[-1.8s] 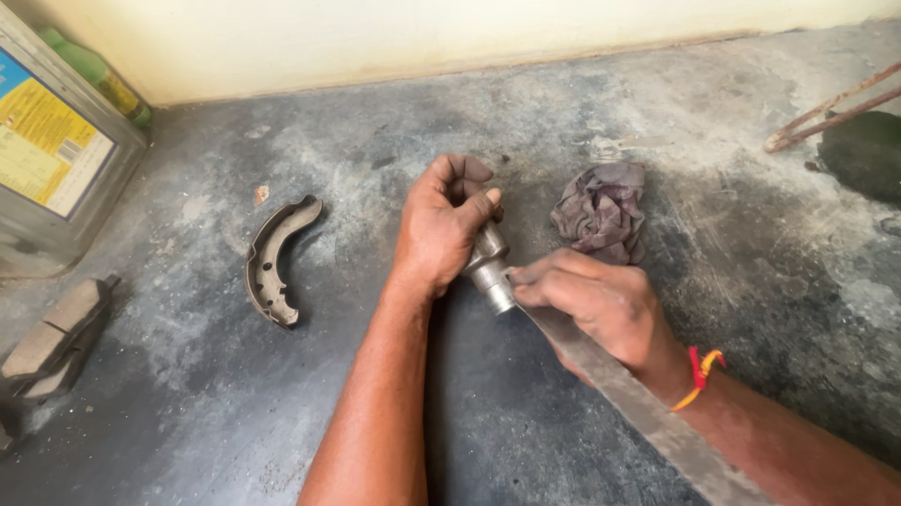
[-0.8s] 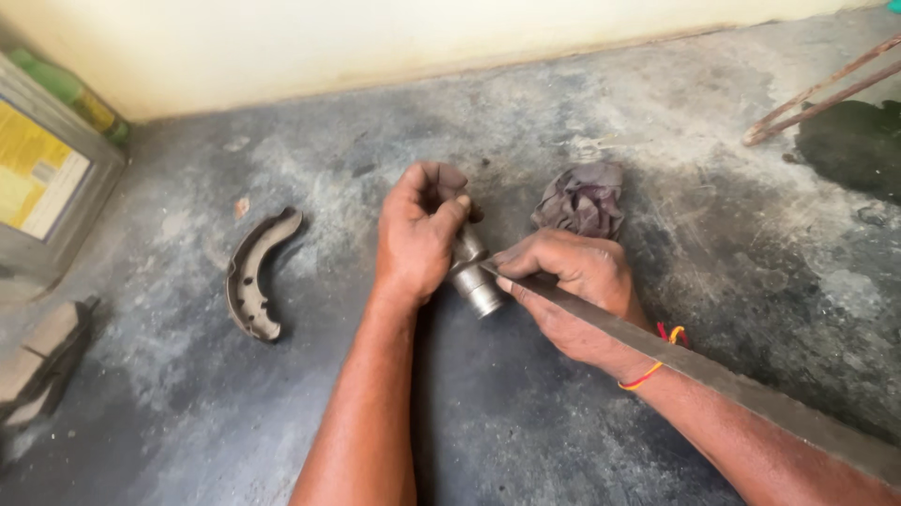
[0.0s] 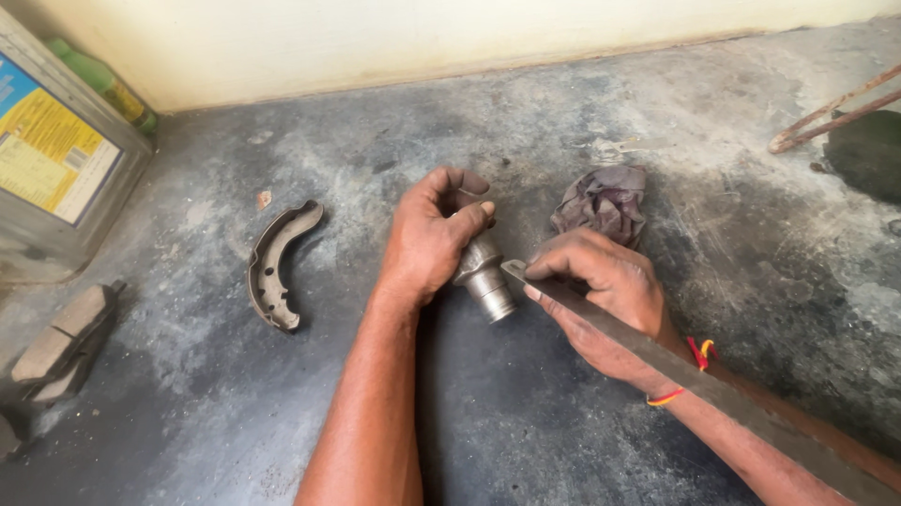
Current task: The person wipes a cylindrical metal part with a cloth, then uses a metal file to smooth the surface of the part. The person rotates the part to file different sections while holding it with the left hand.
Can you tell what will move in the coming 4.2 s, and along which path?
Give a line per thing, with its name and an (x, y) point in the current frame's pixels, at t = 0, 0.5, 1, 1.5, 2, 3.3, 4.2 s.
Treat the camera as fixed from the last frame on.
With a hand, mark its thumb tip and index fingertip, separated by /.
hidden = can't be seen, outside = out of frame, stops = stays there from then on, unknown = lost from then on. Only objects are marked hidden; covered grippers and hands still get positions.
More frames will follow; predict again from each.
long flat metal file: (690, 377) (622, 403) (627, 415) (627, 413) (642, 410) (606, 422) (696, 382)
right hand: (530, 289)/(536, 277) (527, 310)/(519, 294) (510, 301)/(514, 301) (517, 308)/(521, 301) (517, 299)/(522, 296) (520, 318)/(517, 310) (528, 291)/(530, 283)

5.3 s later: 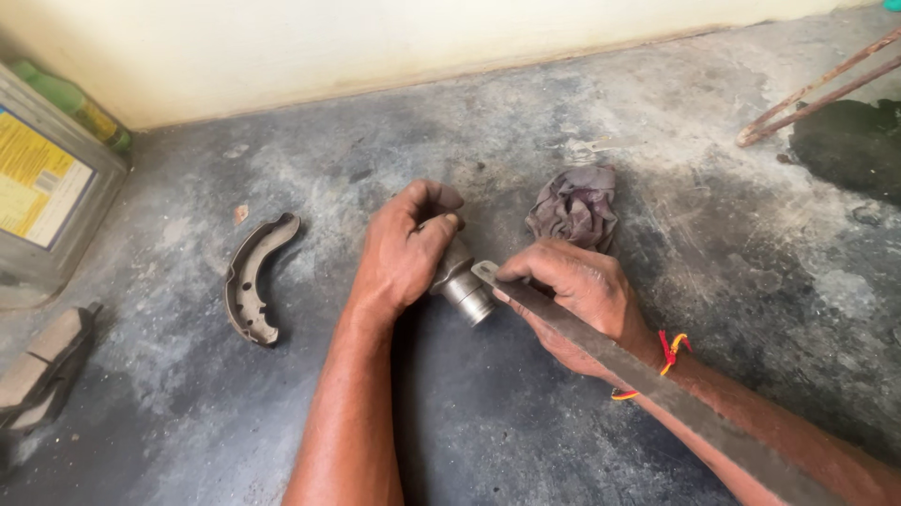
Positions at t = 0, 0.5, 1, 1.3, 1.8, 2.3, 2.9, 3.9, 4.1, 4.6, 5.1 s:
long flat metal file: (655, 388) (660, 358) (562, 352) (477, 344) (634, 338) (497, 278) (681, 346) (683, 349) (669, 345) (720, 378) (729, 380)
left hand: (450, 219)/(453, 199) (436, 219)/(442, 197) (430, 219)/(437, 194) (428, 220)/(435, 196) (431, 219)/(436, 201) (431, 216)/(433, 194) (431, 215)/(430, 190) (431, 210)/(430, 192) stops
right hand: (500, 289)/(505, 281) (555, 252)/(526, 211) (552, 245)/(532, 196) (549, 240)/(532, 194) (560, 247)/(546, 180) (527, 309)/(496, 264) (520, 318)/(482, 280) (518, 317)/(482, 278) (516, 318)/(479, 278) (504, 310)/(479, 276) (511, 311)/(481, 277)

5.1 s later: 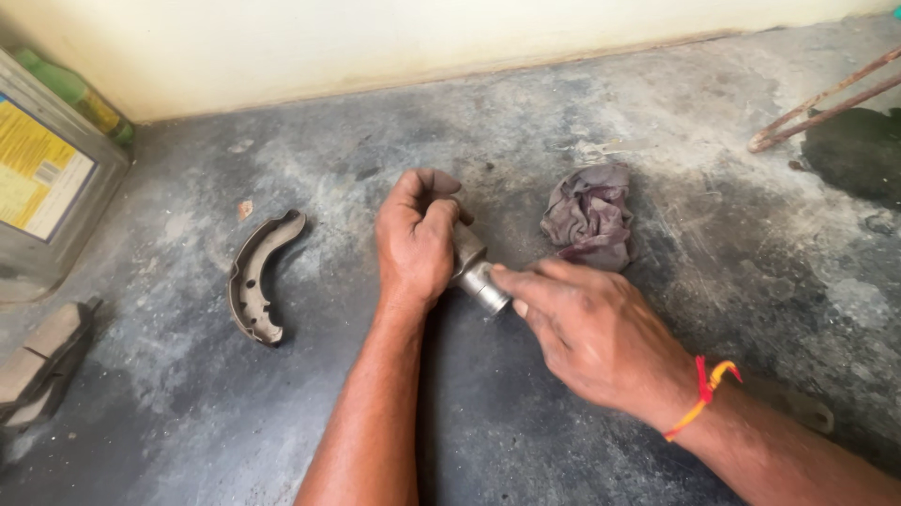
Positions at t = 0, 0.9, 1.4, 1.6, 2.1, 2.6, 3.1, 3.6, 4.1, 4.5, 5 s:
cylindrical metal shaft: (469, 254) (470, 259) (457, 262) (467, 263) (470, 271) stops
long flat metal file: (753, 387) (495, 271) (775, 374) (787, 379) (768, 374) (774, 381) (780, 386) (764, 375) (718, 354) (709, 363) (714, 362)
left hand: (443, 203)/(451, 185) (439, 211)/(443, 200) (436, 211)/(440, 204) (444, 208)/(449, 199) (443, 222)/(447, 209) stops
right hand: (527, 310)/(496, 274) (532, 297)/(510, 267) (540, 312)/(508, 277) (549, 311)/(516, 272) (529, 308)/(505, 275) (527, 307)/(502, 276) (538, 311)/(508, 278) (525, 308)/(502, 278) (529, 314)/(501, 277) (530, 326)/(502, 286) (531, 322)/(503, 283)

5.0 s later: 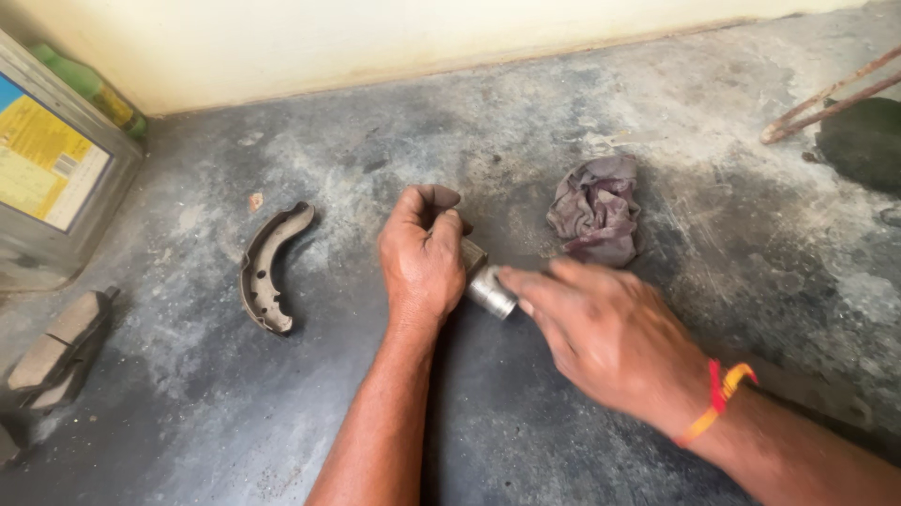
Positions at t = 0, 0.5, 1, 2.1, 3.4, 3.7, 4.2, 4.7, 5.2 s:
cylindrical metal shaft: (473, 263) (475, 260) (476, 260) (473, 259) (474, 260) (473, 261) (465, 271) (461, 272) (458, 277)
long flat metal file: (718, 354) (701, 348) (762, 366) (758, 360) (763, 368) (756, 371) (772, 368) (717, 345) (706, 350)
left hand: (445, 215)/(451, 200) (448, 209)/(453, 197) (449, 212)/(453, 198) (448, 210)/(454, 197) (444, 212)/(452, 200) (445, 213)/(452, 200) (439, 231)/(444, 206) (429, 227)/(433, 211) (428, 233)/(431, 215)
right hand: (536, 312)/(508, 274) (527, 316)/(504, 280) (534, 299)/(514, 268) (529, 298)/(512, 270) (530, 291)/(510, 263) (531, 297)/(510, 268) (535, 304)/(514, 274) (527, 314)/(503, 283) (521, 316)/(496, 283)

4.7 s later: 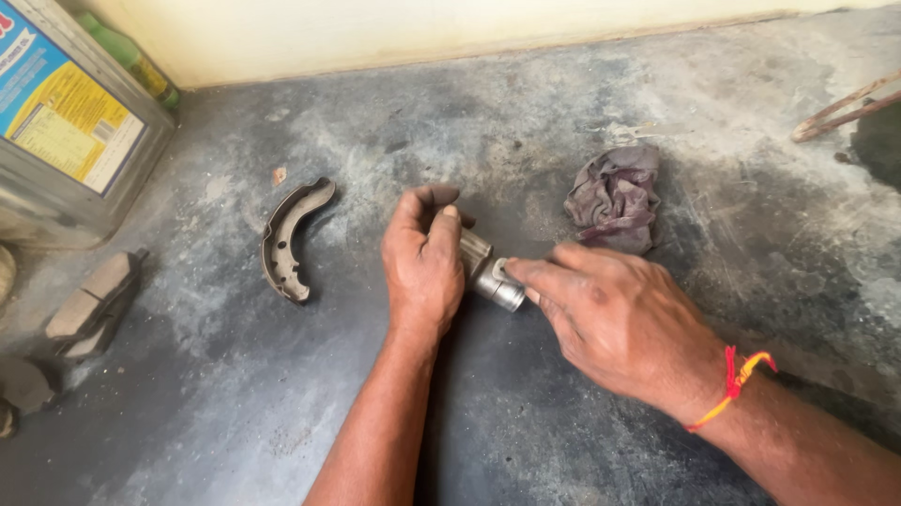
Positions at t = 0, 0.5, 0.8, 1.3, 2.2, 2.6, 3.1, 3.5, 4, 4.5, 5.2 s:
long flat metal file: (732, 337) (720, 342) (724, 345) (736, 349) (713, 354) (715, 348) (721, 342) (727, 341) (722, 343) (728, 349) (715, 346)
right hand: (540, 300)/(518, 268) (535, 301)/(511, 268) (534, 301)/(507, 266) (538, 304)/(510, 267) (528, 321)/(500, 281) (538, 310)/(511, 273) (538, 305)/(515, 272) (547, 304)/(524, 269) (544, 306)/(518, 269) (545, 308)/(511, 263) (535, 311)/(507, 273)

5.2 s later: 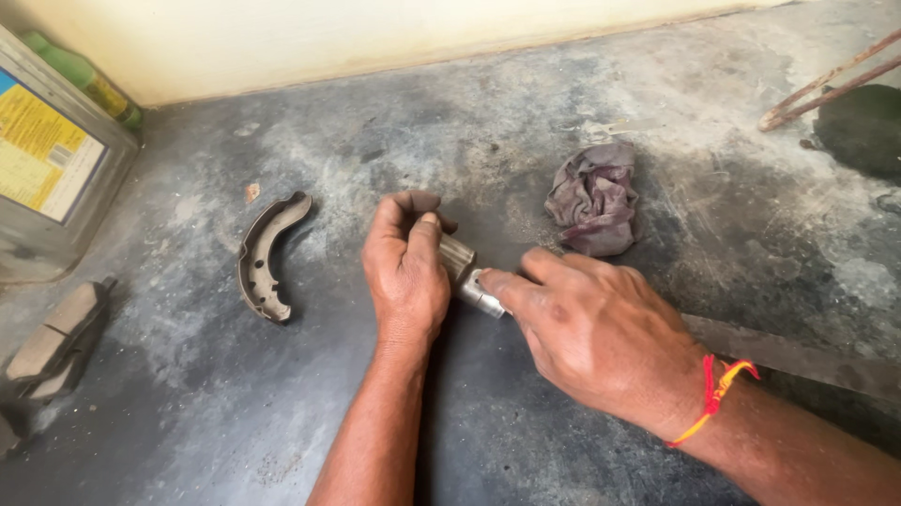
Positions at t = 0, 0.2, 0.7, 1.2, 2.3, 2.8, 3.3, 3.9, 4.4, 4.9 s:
cylindrical metal shaft: (458, 261) (460, 260) (459, 258) (460, 262) (459, 265) (450, 279) (454, 266) stops
long flat metal file: (704, 335) (703, 335) (716, 336) (713, 333) (727, 335) (781, 354) (495, 292) (721, 337) (726, 340) (735, 333)
left hand: (425, 213)/(436, 196) (428, 215)/(437, 200) (427, 217)/(434, 203) (427, 216)/(438, 199) (431, 216)/(439, 198) (438, 223)/(437, 215) (417, 217)/(422, 200) (420, 221)/(421, 202) (419, 217)/(418, 197) (418, 217)/(419, 194)

